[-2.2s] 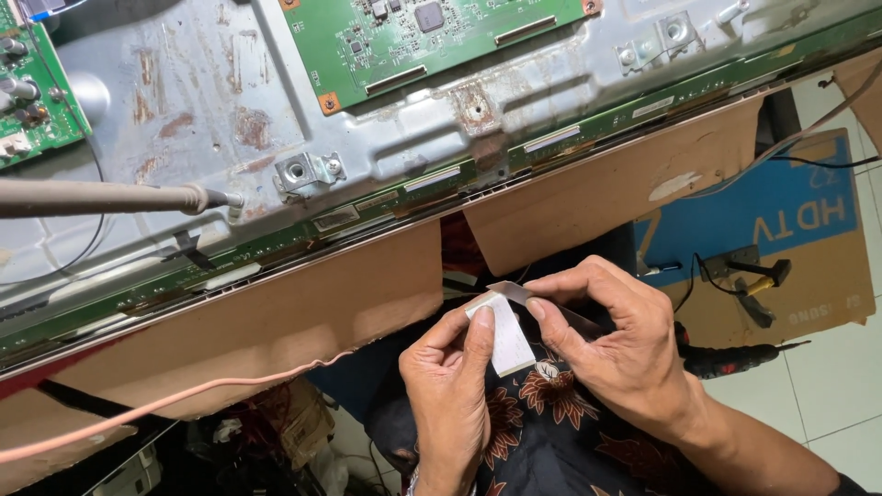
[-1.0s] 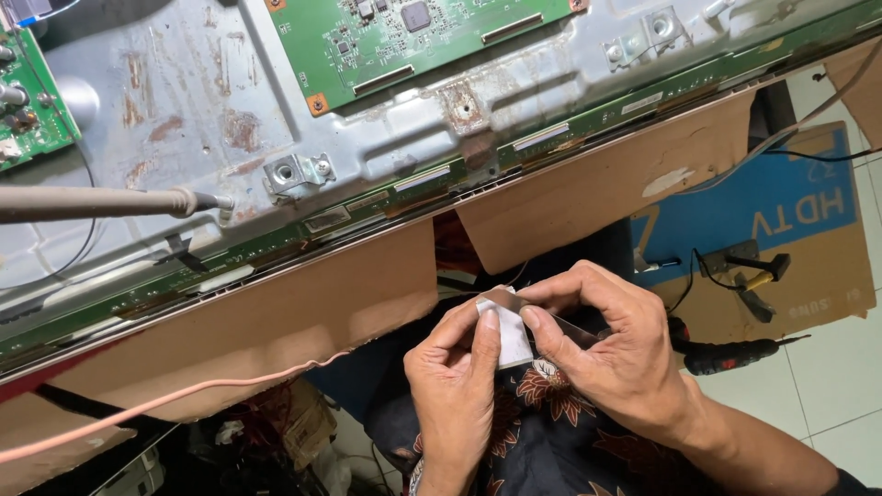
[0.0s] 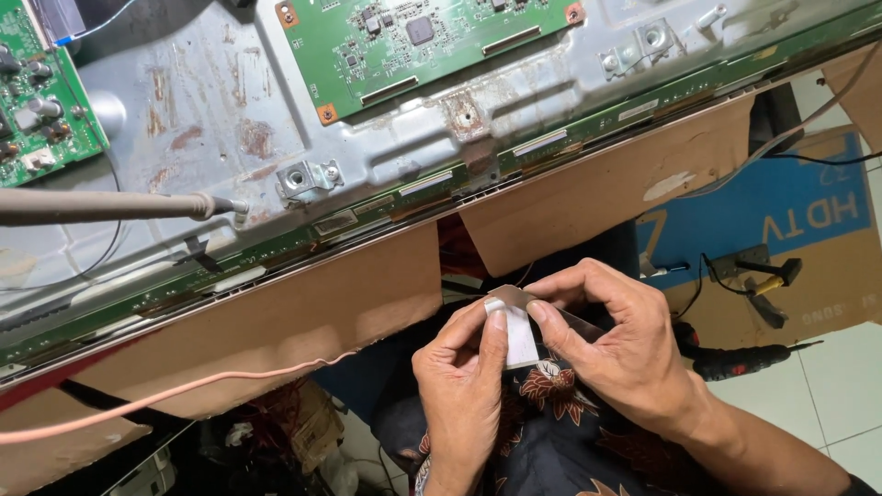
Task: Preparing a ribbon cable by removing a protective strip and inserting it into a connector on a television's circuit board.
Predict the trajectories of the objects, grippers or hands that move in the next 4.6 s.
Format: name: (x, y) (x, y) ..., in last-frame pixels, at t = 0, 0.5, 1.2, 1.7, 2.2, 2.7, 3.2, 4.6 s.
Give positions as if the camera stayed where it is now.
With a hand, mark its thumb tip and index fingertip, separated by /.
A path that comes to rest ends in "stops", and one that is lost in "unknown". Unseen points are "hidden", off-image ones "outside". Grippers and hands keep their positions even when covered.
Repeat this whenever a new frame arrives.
white ribbon cable with blue ends: (517, 335) (507, 332) (504, 333) (498, 329) (500, 342) (499, 341) (500, 350) (499, 340)
left hand: (503, 316)/(510, 296) (492, 316)/(500, 292) (492, 319)/(501, 297) (487, 325)/(492, 303) (487, 327)/(494, 305) (484, 326)/(491, 301) (492, 335)/(444, 284) (487, 326)/(483, 307)
right hand: (532, 310)/(529, 292) (542, 298)/(540, 279) (537, 306)/(535, 287) (533, 314)/(528, 298) (527, 320)/(523, 303) (541, 300)/(539, 284) (533, 278)/(509, 271) (552, 298)/(516, 291)

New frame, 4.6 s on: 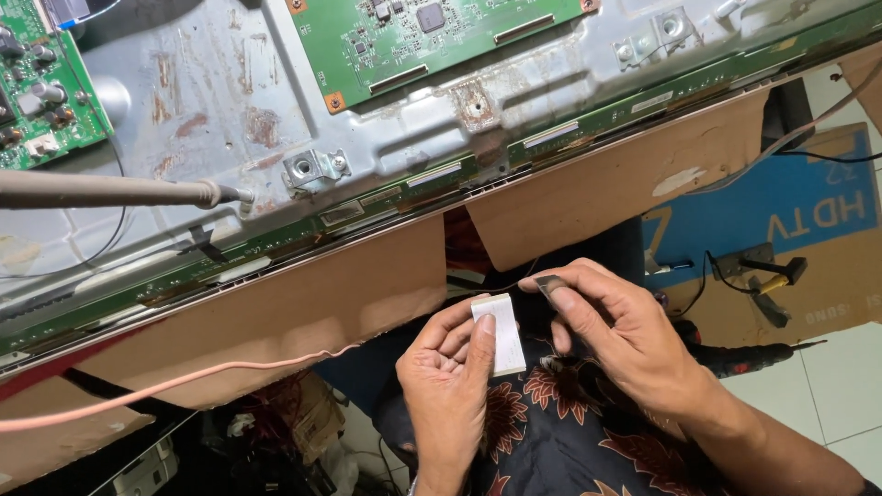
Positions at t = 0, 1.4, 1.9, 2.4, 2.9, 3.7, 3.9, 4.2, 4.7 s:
white ribbon cable with blue ends: (503, 335) (483, 345) (513, 331) (513, 332) (513, 333) (500, 339) (482, 346) (432, 339) (586, 285)
metal snap-off cutter blade: (565, 300) (557, 308) (552, 311) (528, 314) (533, 314) (570, 229) (407, 80) (187, 87) (187, 87)
left hand: (491, 320)/(487, 301) (505, 342)/(482, 303) (497, 319)/(487, 297) (505, 320)/(498, 294) (505, 320)/(500, 295) (484, 329)/(478, 301) (464, 334)/(458, 307) (405, 336)/(402, 319) (627, 337)/(639, 309)
right hand: (558, 293)/(521, 285) (519, 326)/(524, 271) (546, 314)/(545, 278) (518, 321)/(515, 296) (527, 322)/(522, 295) (583, 251)/(586, 214) (399, 100)/(394, 42) (153, 32)/outside (613, 262)/(581, 303)

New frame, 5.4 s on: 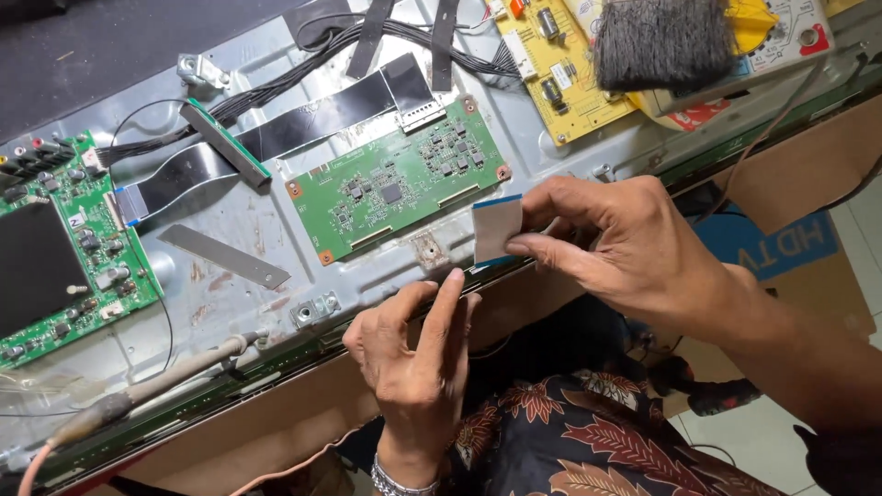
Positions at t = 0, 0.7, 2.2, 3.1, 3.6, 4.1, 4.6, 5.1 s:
white ribbon cable with blue ends: (496, 230) (506, 281) (496, 256) (487, 255) (486, 248) stops
left hand: (470, 295)/(456, 275) (494, 296)/(444, 234) (462, 289)/(449, 274) (461, 288)/(450, 276) (465, 284)/(452, 290) (466, 288)/(449, 309) (462, 292)/(449, 312) (464, 299)/(456, 312)
right hand: (514, 252)/(511, 224) (556, 315)/(536, 241) (499, 273)/(489, 243) (490, 275)/(465, 234) (503, 259)/(462, 231) (487, 265)/(469, 220) (485, 265)/(463, 235) (485, 262)/(478, 227)

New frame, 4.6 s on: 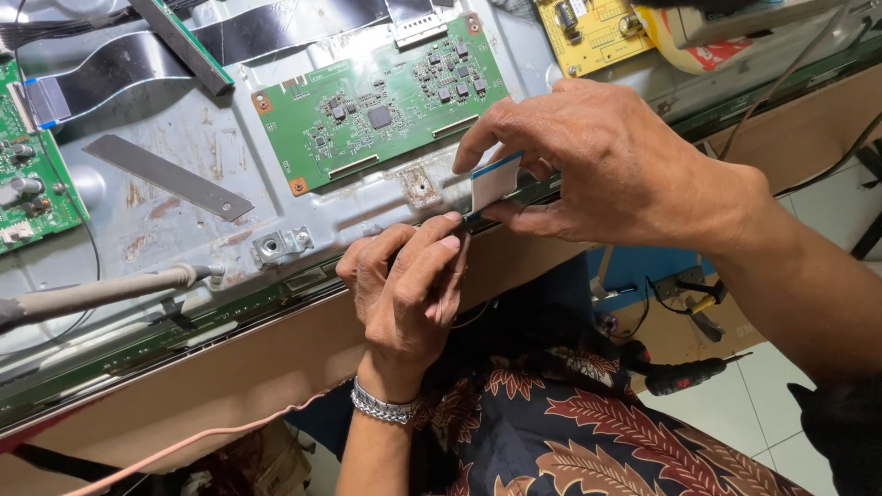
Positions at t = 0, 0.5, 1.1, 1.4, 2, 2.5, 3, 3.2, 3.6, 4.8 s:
white ribbon cable with blue ends: (495, 183) (492, 185) (485, 179) (485, 179) (497, 172) (492, 187) (493, 184) (500, 177) (500, 177) (584, 267)
left hand: (457, 235)/(445, 250) (460, 242)/(452, 251) (464, 233)/(448, 254) (482, 236)/(452, 231) (513, 200)/(486, 119) (497, 209)/(491, 159) (497, 205)/(495, 158) (510, 216)/(468, 146) (477, 231)/(440, 190) (494, 258)/(458, 221)
right hand: (484, 206)/(465, 165) (483, 204)/(481, 159) (554, 197)/(544, 168) (535, 203)/(533, 176) (541, 194)/(551, 187) (538, 192)/(543, 189) (536, 191)/(539, 189) (538, 192)/(535, 185) (543, 194)/(538, 192) (569, 244)/(572, 231)

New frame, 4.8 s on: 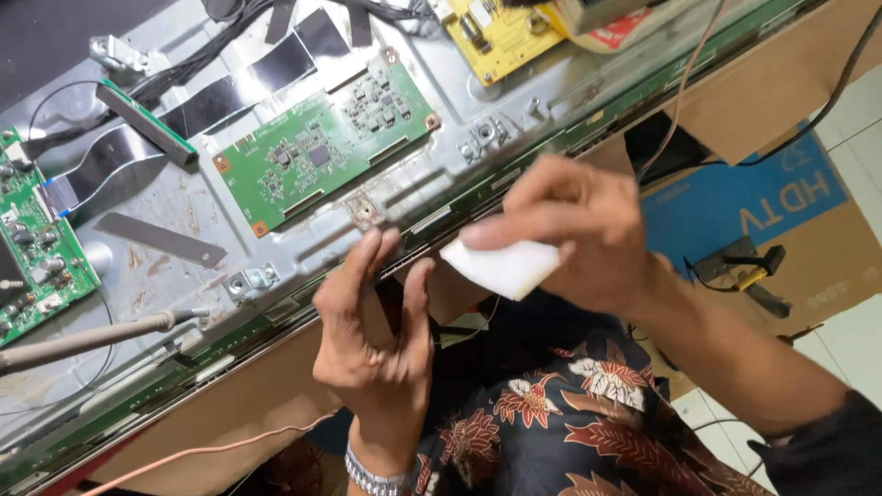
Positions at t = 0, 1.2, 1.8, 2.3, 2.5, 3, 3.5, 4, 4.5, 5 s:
white ribbon cable with blue ends: (504, 266) (505, 347) (547, 157) (465, 177) (442, 204) (437, 208) (436, 207) (436, 207) (436, 207) (427, 198)
left hand: (426, 269)/(370, 243) (433, 313)/(419, 299) (402, 249)/(391, 233) stops
right hand: (494, 246)/(485, 234) (497, 321)/(487, 313) (524, 202)/(544, 115) (453, 212)/(448, 183) (443, 217)/(440, 201) (438, 211)/(441, 200) (435, 211)/(438, 200) (435, 213)/(439, 202) (436, 216)/(439, 205) (439, 212)/(414, 181)

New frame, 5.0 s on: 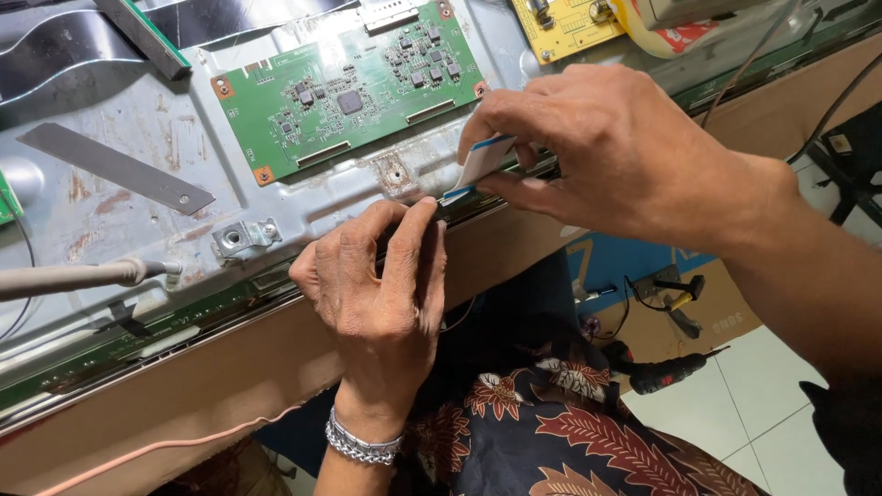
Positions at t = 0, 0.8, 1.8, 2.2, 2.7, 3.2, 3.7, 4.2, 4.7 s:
white ribbon cable with blue ends: (480, 164) (475, 163) (482, 186) (457, 176) (455, 171) (454, 173) (455, 173) (457, 177) (464, 189)
left hand: (434, 218)/(429, 204) (463, 204)/(428, 158) (475, 190)/(486, 173) (466, 190)/(449, 210) (462, 194)/(445, 217) (462, 193)/(451, 206) (463, 192)/(452, 208) (461, 194)/(451, 212) (476, 194)/(470, 198)
right hand: (480, 184)/(471, 141) (484, 180)/(485, 135) (520, 179)/(526, 169) (521, 178)/(528, 169) (520, 177)/(527, 167) (520, 177)/(531, 169) (522, 176)/(529, 166) (524, 175)/(532, 172) (525, 174)/(529, 175)

